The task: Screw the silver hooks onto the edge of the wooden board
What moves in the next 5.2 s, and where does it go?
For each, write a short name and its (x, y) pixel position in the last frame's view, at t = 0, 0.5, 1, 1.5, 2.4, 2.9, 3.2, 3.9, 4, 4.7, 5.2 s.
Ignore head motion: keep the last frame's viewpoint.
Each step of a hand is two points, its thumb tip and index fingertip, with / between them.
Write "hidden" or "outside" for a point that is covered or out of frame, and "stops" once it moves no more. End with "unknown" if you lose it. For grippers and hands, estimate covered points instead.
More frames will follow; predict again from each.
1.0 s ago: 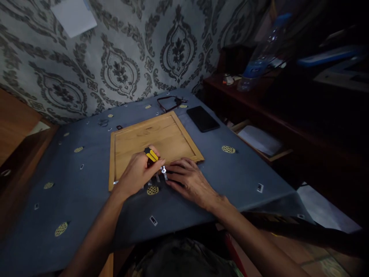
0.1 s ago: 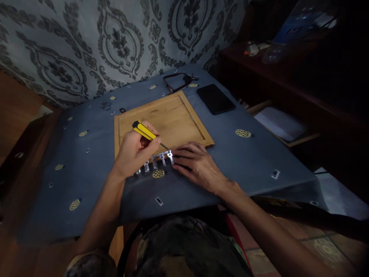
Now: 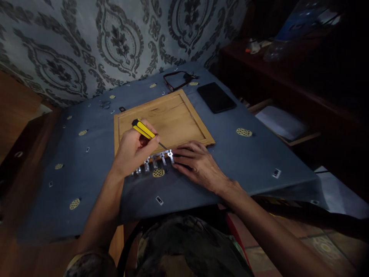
yellow and black screwdriver: (150, 135) (157, 137) (158, 138) (158, 138) (158, 137) (157, 137) (156, 137) (157, 137) (157, 137) (158, 135) (163, 131)
left hand: (159, 137)/(155, 137) (165, 141)/(162, 144) (166, 142)/(162, 144) (169, 141)/(163, 144) (169, 140)/(163, 144) (166, 141)/(161, 144) (166, 140)/(162, 143) (168, 139)/(162, 143) (168, 139)/(162, 144) (171, 138)/(165, 135) (179, 119)/(173, 126)

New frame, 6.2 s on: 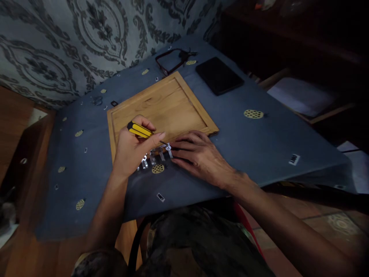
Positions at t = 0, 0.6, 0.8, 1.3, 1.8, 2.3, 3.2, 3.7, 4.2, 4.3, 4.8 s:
left hand: (167, 134)/(153, 132) (161, 133)/(148, 126) (161, 136)/(151, 127) (161, 135)/(147, 126) (162, 137)/(154, 128) (161, 137)/(151, 129) (156, 137)/(149, 125) (160, 139)/(155, 128) (164, 136)/(159, 132) (163, 134)/(154, 131) (158, 137)/(151, 125)

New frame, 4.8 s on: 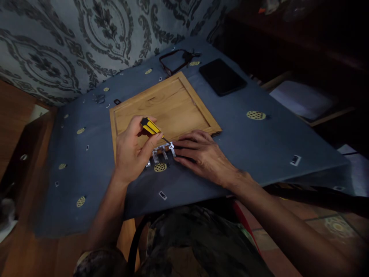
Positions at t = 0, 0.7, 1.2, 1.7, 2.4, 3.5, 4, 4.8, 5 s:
left hand: (163, 134)/(157, 123) (163, 134)/(155, 124) (164, 135)/(159, 125) (165, 133)/(158, 129) (167, 137)/(161, 131) (168, 136)/(162, 131) (170, 136)/(161, 130) (161, 135)/(154, 123) (164, 136)/(159, 125)

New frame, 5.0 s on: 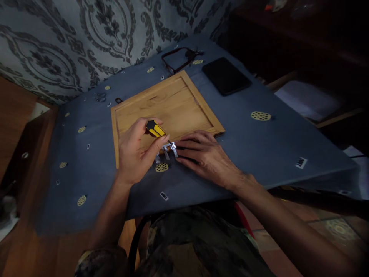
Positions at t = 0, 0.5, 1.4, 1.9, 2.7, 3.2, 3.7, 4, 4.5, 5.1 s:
yellow and black screwdriver: (159, 132) (162, 131) (161, 131) (156, 129) (163, 131) (168, 139) (163, 132) (163, 131) (162, 132) (153, 128)
left hand: (166, 137)/(162, 125) (169, 136)/(166, 130) (166, 137)/(165, 128) (161, 134)/(157, 124) (169, 137)/(165, 128) (176, 142)/(172, 134) (169, 138)/(165, 129) (167, 138)/(167, 121) (168, 136)/(165, 128) (158, 130)/(154, 123)

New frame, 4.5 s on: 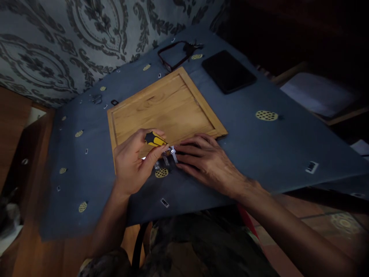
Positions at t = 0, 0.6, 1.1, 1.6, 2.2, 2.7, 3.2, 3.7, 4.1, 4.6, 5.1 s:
yellow and black screwdriver: (159, 141) (148, 139) (156, 140) (158, 142) (159, 141) (151, 140) (155, 142) (158, 143) (157, 141) (158, 144) (141, 140)
left hand: (165, 145)/(162, 137) (154, 140)/(149, 134) (164, 143)/(159, 135) (169, 145)/(161, 138) (165, 145)/(162, 135) (161, 143)/(155, 133) (167, 144)/(157, 139) (173, 146)/(158, 139) (169, 145)/(157, 138) (167, 146)/(162, 138) (154, 138)/(145, 131)

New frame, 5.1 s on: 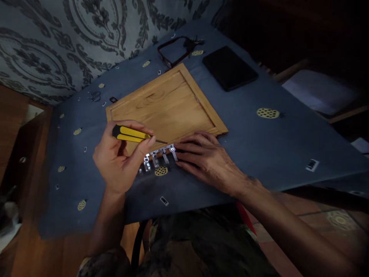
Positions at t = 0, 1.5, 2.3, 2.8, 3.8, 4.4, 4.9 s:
yellow and black screwdriver: (140, 137) (147, 138) (157, 141) (160, 141) (143, 112) (140, 117) (140, 117)
left hand: (154, 135)/(145, 127) (160, 142)/(153, 132) (168, 146)/(162, 136) (170, 146)/(166, 138) (147, 115)/(145, 110) (116, 106)/(112, 100) (97, 103)/(92, 99)

